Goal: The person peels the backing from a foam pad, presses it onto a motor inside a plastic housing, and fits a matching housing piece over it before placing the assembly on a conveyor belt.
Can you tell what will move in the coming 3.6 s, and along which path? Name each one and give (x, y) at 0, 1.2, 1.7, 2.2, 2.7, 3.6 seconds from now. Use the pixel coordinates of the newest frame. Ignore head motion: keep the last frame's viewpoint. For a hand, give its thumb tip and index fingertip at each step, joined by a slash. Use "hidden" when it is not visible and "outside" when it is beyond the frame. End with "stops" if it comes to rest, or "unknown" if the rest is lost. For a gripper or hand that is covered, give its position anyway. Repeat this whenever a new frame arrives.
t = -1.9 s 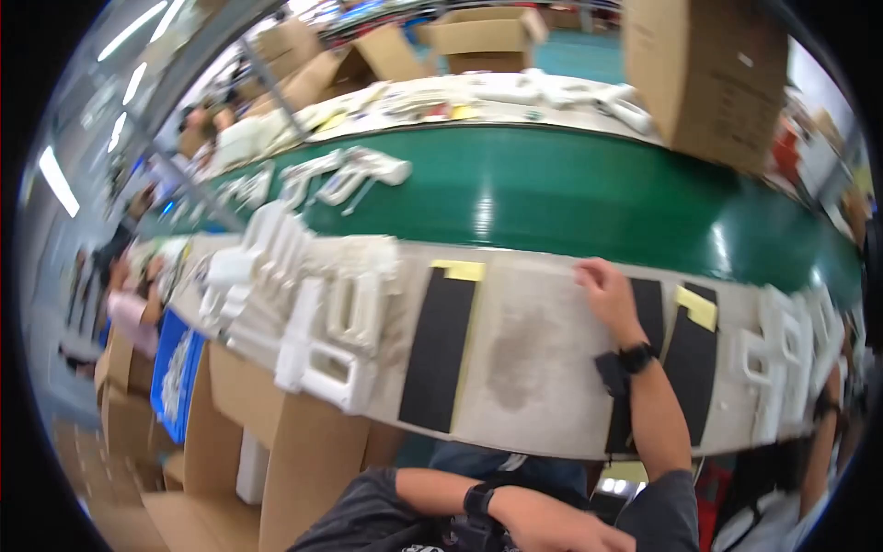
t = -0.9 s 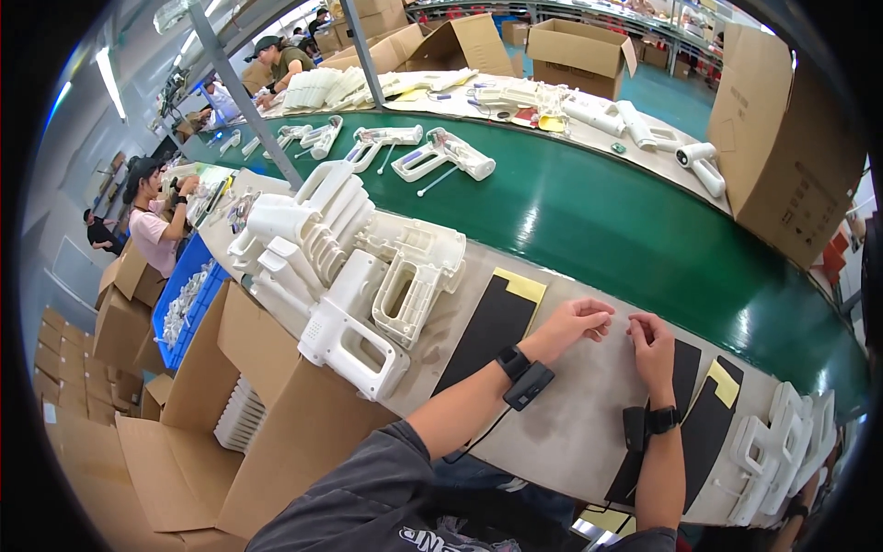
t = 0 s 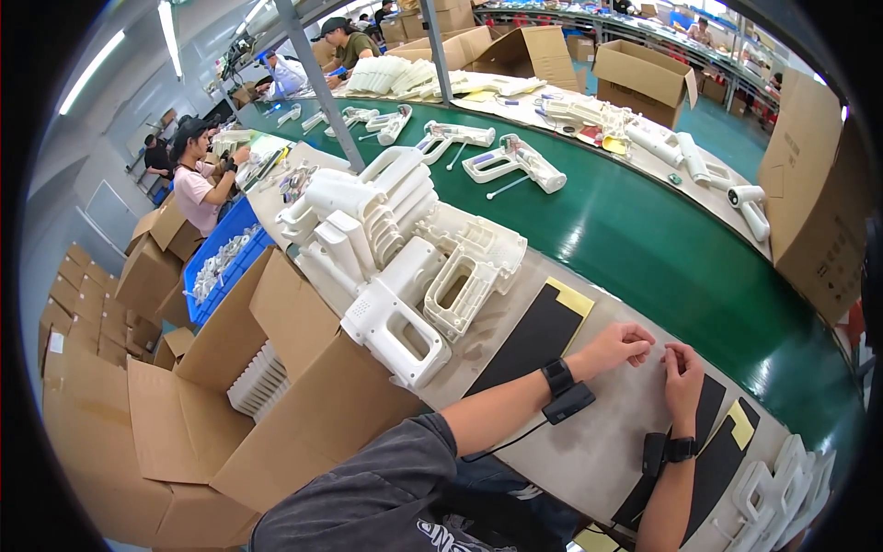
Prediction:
left hand: (647, 343)/(651, 342) (623, 328)/(629, 324) (617, 314)/(622, 308) (620, 314)/(623, 299) (639, 347)/(639, 351) (663, 493)/(677, 490)
right hand: (670, 350)/(667, 346) (653, 343)/(652, 340) (647, 328)/(645, 323) (644, 317)/(639, 309) (640, 334)/(639, 322) (664, 343)/(661, 339)

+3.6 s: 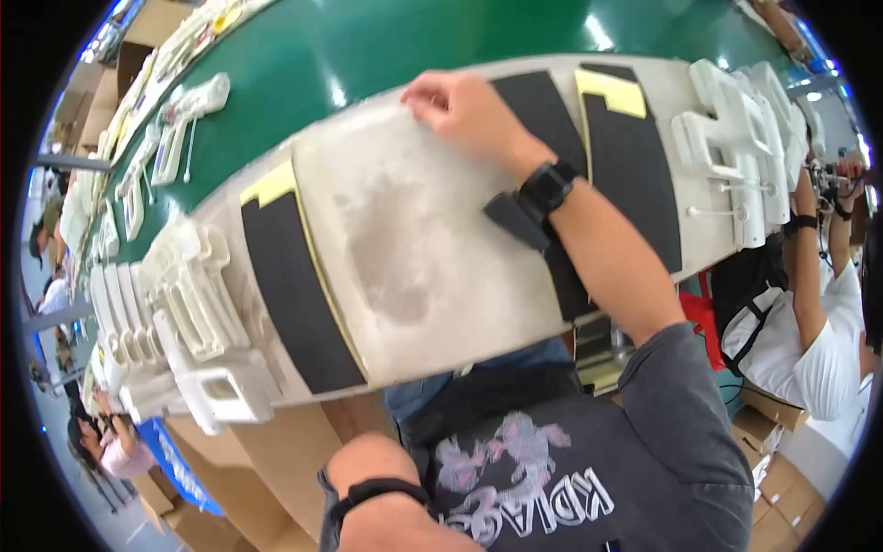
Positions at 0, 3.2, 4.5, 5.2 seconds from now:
left hand: outside (125, 247)/(110, 256) (378, 141)/(357, 143) (378, 122)/(381, 123)
right hand: (411, 102)/(407, 100) (390, 115)/(382, 118) (401, 136)/(393, 133) (425, 100)/(427, 118)

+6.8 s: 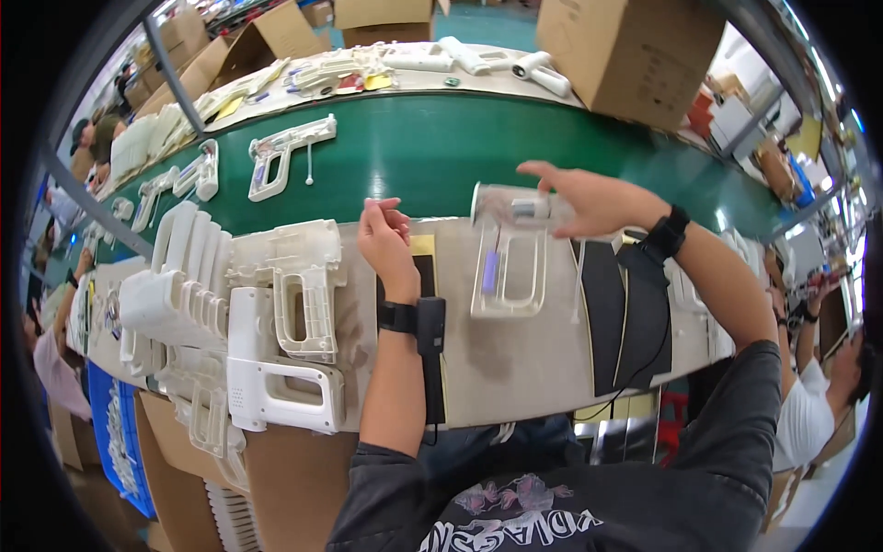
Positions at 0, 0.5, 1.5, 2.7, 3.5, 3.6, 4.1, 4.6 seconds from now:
white housing half with motor and wires: (508, 232) (492, 312) (504, 306) stops
black foam pad sheet with yellow backing: (646, 317) (646, 317) (634, 323) (611, 354) (610, 421) (609, 420) (616, 372) (604, 384)
small black foam pad: hidden hidden hidden (637, 292) (526, 261) (525, 267) (519, 278) (514, 289)
left hand: (367, 202)/(398, 205) (381, 200)/(405, 207) (526, 250)/(531, 255) (594, 373)/(606, 352) (570, 428)/(609, 413) (572, 425)/(608, 410) (592, 381)/(607, 352) (587, 388)/(600, 357)
right hand: (558, 235)/(523, 168) (533, 307)/(514, 253) (623, 259)/(643, 237) (642, 287)/(628, 271) (536, 276)/(519, 240) (537, 278)/(521, 244) (621, 237)/(611, 203) (534, 299)/(504, 281)

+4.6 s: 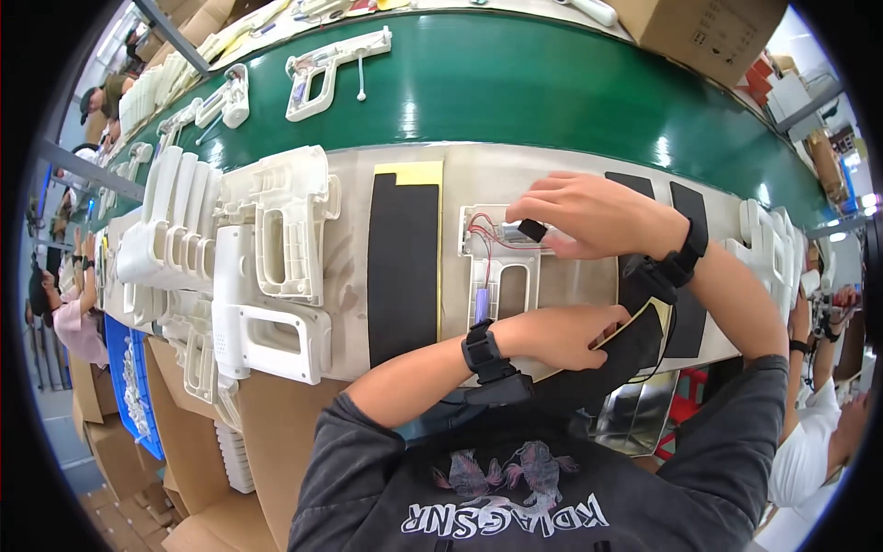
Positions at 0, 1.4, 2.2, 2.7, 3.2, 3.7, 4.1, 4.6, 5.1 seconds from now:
black foam pad sheet with yellow backing: (624, 356) (607, 297) (496, 430) (453, 412) (520, 373) (696, 293) (686, 294) (677, 286) (677, 300)
small black foam pad: hidden hidden (536, 433) (488, 309) stops
white housing cover half: (201, 356) (201, 356) (201, 356) (201, 356) (201, 356) (201, 356) (196, 346) (208, 372) (165, 332)
left hand: (604, 359)/(625, 323) (609, 307)/(624, 257) (512, 454)/(515, 421) (461, 436)/(464, 410) (526, 419)/(509, 356) (281, 302)/(247, 269) (239, 325)/(195, 309) (225, 366)/(183, 346) (189, 533)/(217, 398)
right hand: (555, 243)/(519, 218) (663, 287)/(673, 254) (552, 434)/(527, 414) (519, 300)/(479, 296) (556, 382)/(525, 303) (732, 268)/(733, 229) (708, 255)/(703, 227) (687, 246)/(678, 225) (683, 255)/(692, 190)

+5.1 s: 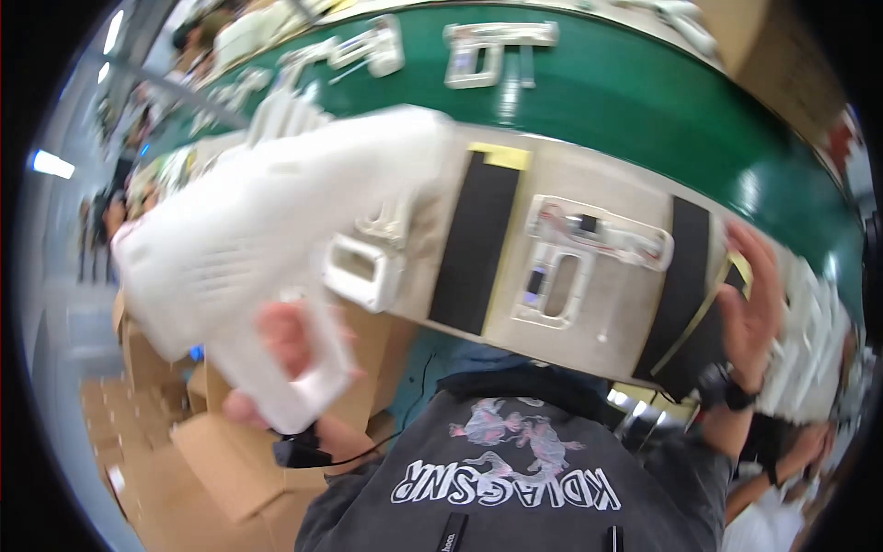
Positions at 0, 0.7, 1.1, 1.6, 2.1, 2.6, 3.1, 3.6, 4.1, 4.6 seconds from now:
white housing half with motor and wires: (577, 244) (577, 244) (585, 250) (581, 249) (577, 254) (635, 297) (654, 346) (644, 350) (589, 264) (580, 259)
black foam pad sheet with yellow backing: (706, 331) (734, 306) stops
white housing cover half: (269, 235) (598, 234) (594, 236) (592, 234) (589, 243) (639, 321) (665, 378) (663, 384) (601, 256) (587, 247)
left hand: (232, 393)/(301, 293) (550, 230)/(535, 170) (559, 240)/(564, 191) (554, 244)/(555, 194) (547, 265)/(563, 205) (562, 328)/(601, 262) (646, 403)/(688, 334) (640, 406)/(679, 339) (571, 285)/(572, 217) (563, 261)/(570, 211)
right hand: (714, 286)/(735, 230) (656, 269)/(665, 217) (647, 270)/(652, 221) (648, 255)/(642, 216) (647, 270)/(657, 222) (672, 370)/(703, 307) (660, 411)/(700, 339) (650, 404)/(689, 333) (674, 233)/(658, 248) (649, 263)/(662, 222)

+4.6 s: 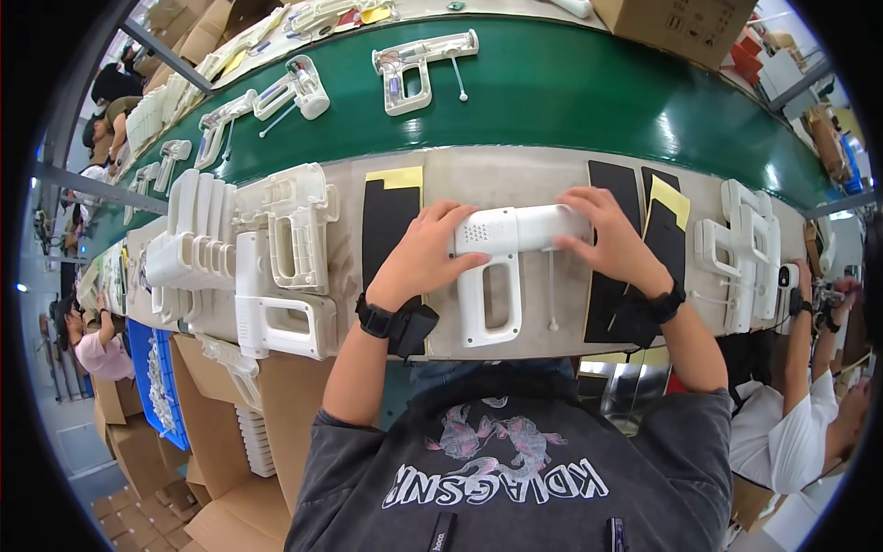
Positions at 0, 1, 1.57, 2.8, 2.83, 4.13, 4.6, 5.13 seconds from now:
white housing cover half: (497, 240) (500, 238) (534, 197) (584, 116) (584, 116) (535, 119) (537, 107) (565, 115)
left hand: (481, 260)/(475, 211) (477, 262)/(479, 200) (452, 205)/(455, 175) (499, 235)/(508, 218) (499, 235)/(509, 217) (499, 239)/(504, 220) stops
right hand: (566, 235)/(568, 192) (576, 249)/(566, 207) (607, 244)/(596, 195) (590, 203)/(584, 193) (590, 203)/(584, 193) (578, 211)/(579, 194) (572, 205)/(570, 190) (527, 197)/(524, 196)

